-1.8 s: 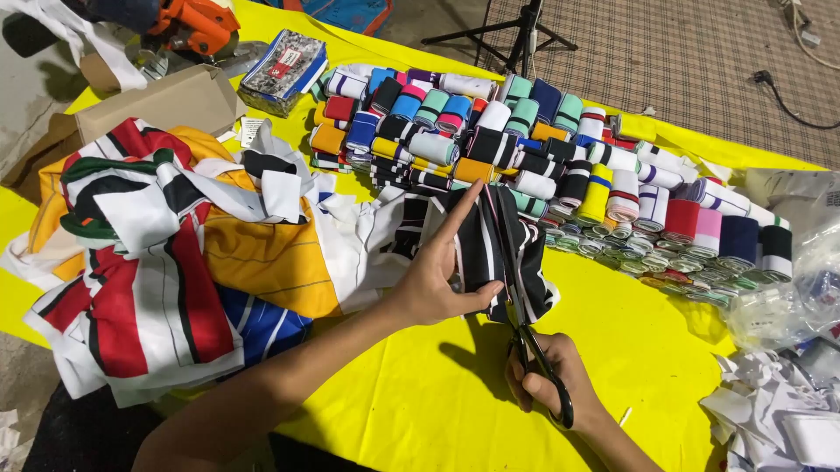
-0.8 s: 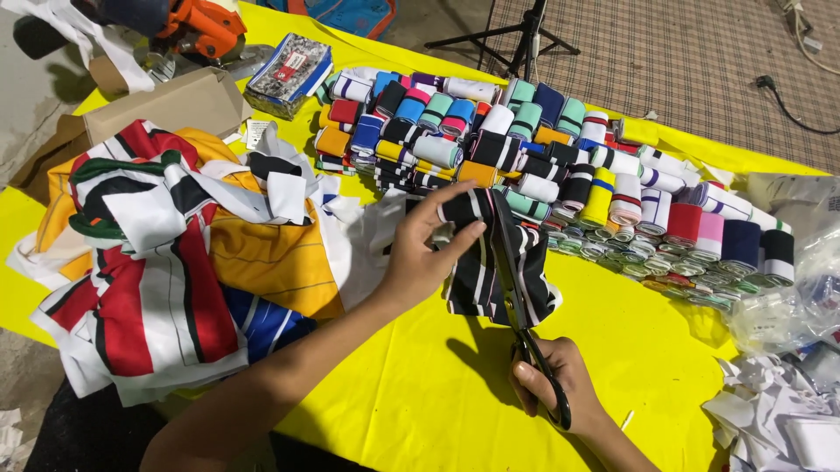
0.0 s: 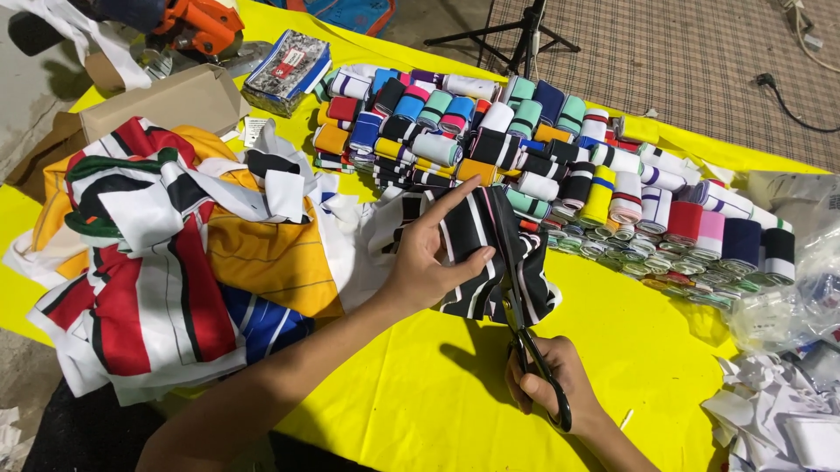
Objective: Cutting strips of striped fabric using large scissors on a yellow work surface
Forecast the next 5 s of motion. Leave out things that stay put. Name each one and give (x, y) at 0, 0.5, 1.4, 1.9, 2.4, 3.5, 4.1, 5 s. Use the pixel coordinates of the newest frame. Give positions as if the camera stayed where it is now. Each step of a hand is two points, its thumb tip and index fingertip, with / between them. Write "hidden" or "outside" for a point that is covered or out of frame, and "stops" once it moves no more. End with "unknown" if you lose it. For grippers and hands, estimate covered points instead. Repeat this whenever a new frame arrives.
left hand: (490, 254)/(479, 182) (490, 253)/(478, 180) (493, 259)/(479, 182) (491, 264)/(481, 183) (487, 236)/(485, 183) (497, 224)/(493, 160) (499, 234)/(493, 169) (496, 238)/(494, 166)
right hand: (520, 378)/(524, 391) (518, 379)/(521, 391) (510, 365)/(516, 395) (508, 362)/(518, 396) (508, 359)/(520, 402) (508, 364)/(510, 381) (512, 363)/(513, 385) (513, 357)/(511, 382)

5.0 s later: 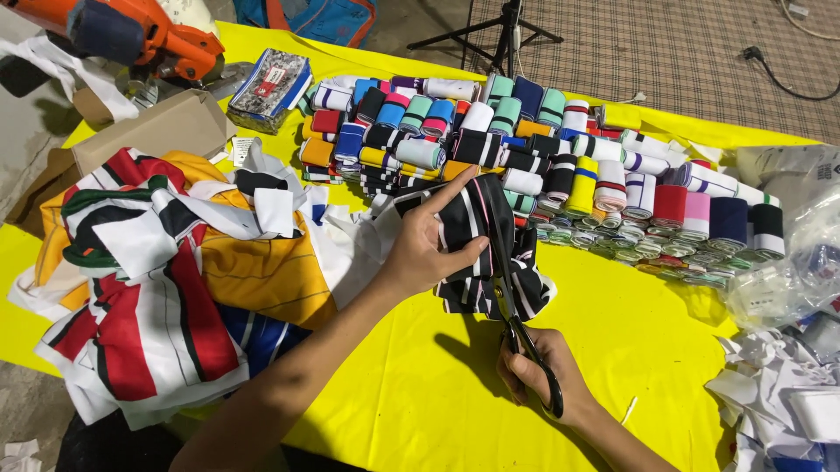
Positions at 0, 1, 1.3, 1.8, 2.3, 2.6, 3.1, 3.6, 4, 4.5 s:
left hand: (485, 240)/(478, 169) (486, 246)/(478, 167) (487, 249)/(478, 166) (487, 248)/(480, 166) (487, 255)/(481, 164) (488, 255)/(482, 164) (466, 206)/(465, 168) (483, 242)/(484, 178) (484, 244)/(484, 177) (485, 250)/(481, 173)
right hand: (510, 358)/(513, 382) (514, 355)/(521, 376) (510, 354)/(516, 379) (505, 347)/(517, 386) (511, 353)/(519, 380) (504, 347)/(517, 388) (501, 354)/(519, 395) (514, 368)/(520, 394) (513, 372)/(519, 400) (506, 366)/(520, 407)

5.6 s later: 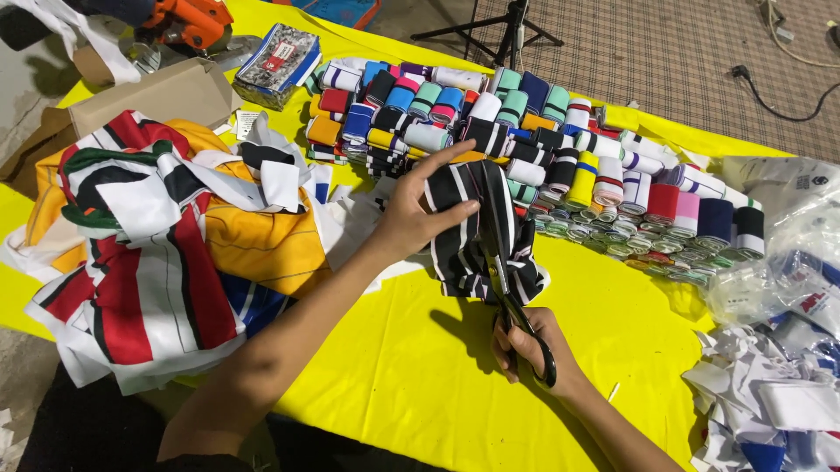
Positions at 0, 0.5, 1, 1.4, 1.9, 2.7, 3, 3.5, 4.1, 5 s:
left hand: (476, 204)/(474, 144) (479, 219)/(483, 153) (479, 220)/(481, 152) (478, 221)/(478, 151) (475, 204)/(476, 144) (476, 218)/(482, 156) (479, 220)/(481, 153) (481, 222)/(481, 149) (481, 222)/(480, 148) (483, 230)/(482, 147)
right hand: (507, 333)/(513, 354) (505, 335)/(507, 359) (500, 331)/(506, 367) (495, 323)/(509, 373) (495, 326)/(509, 368) (512, 342)/(510, 355) (509, 340)/(509, 359) (504, 334)/(507, 361) (502, 333)/(506, 363) (507, 334)/(516, 358)

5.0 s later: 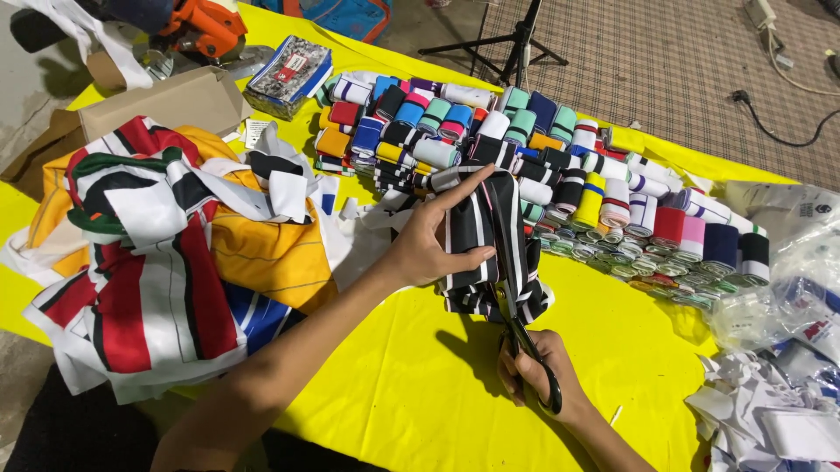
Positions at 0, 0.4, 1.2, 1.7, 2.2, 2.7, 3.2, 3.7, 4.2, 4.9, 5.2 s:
left hand: (491, 251)/(492, 167) (490, 253)/(492, 167) (481, 220)/(478, 161) (489, 241)/(490, 169) (492, 245)/(491, 168) (493, 246)/(492, 168) (494, 246)/(490, 167) (494, 247)/(490, 167) (495, 252)/(491, 166) (493, 249)/(492, 166) (480, 215)/(482, 170)
right hand: (513, 356)/(521, 380) (510, 347)/(516, 388) (508, 354)/(517, 390) (512, 357)/(518, 385) (514, 358)/(513, 379) (511, 355)/(512, 382) (508, 352)/(510, 390) stops

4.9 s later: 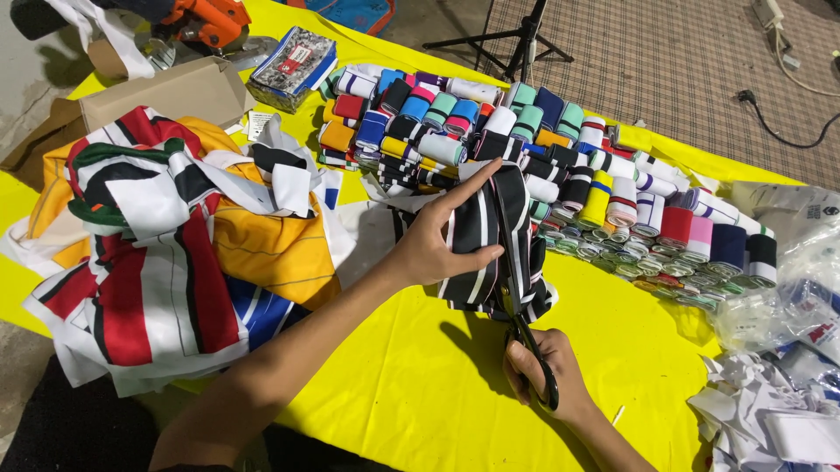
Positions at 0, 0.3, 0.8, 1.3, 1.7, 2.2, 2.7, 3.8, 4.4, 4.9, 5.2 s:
left hand: (499, 246)/(499, 162) (485, 211)/(489, 165) (493, 234)/(495, 165) (496, 237)/(495, 163) (498, 242)/(497, 164) (500, 247)/(500, 164) (498, 251)/(499, 162) (488, 230)/(491, 168) (500, 238)/(493, 162) (500, 237)/(495, 160) (494, 225)/(493, 157)

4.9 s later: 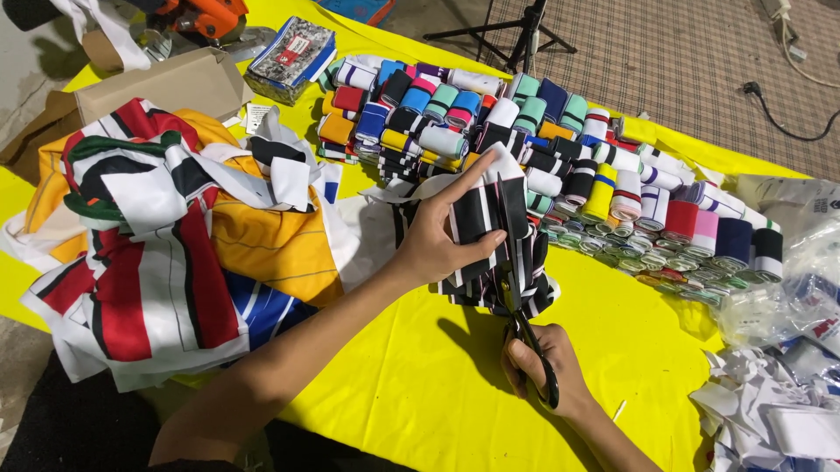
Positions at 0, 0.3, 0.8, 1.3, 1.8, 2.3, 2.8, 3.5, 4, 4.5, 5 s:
left hand: (502, 234)/(497, 154) (496, 222)/(495, 151) (499, 226)/(497, 153) (501, 229)/(498, 153) (501, 234)/(498, 155) (501, 236)/(502, 154) (504, 241)/(500, 156) (492, 212)/(493, 157) (501, 227)/(494, 157) (506, 230)/(500, 160) (496, 220)/(483, 155)
right hand: (507, 340)/(517, 390) (509, 339)/(518, 391) (512, 347)/(518, 375) (510, 344)/(512, 382) (510, 343)/(512, 381) (505, 337)/(511, 385) (507, 336)/(515, 386) (516, 346)/(515, 379) (514, 344)/(522, 373) (508, 339)/(514, 385) (521, 343)/(522, 368)

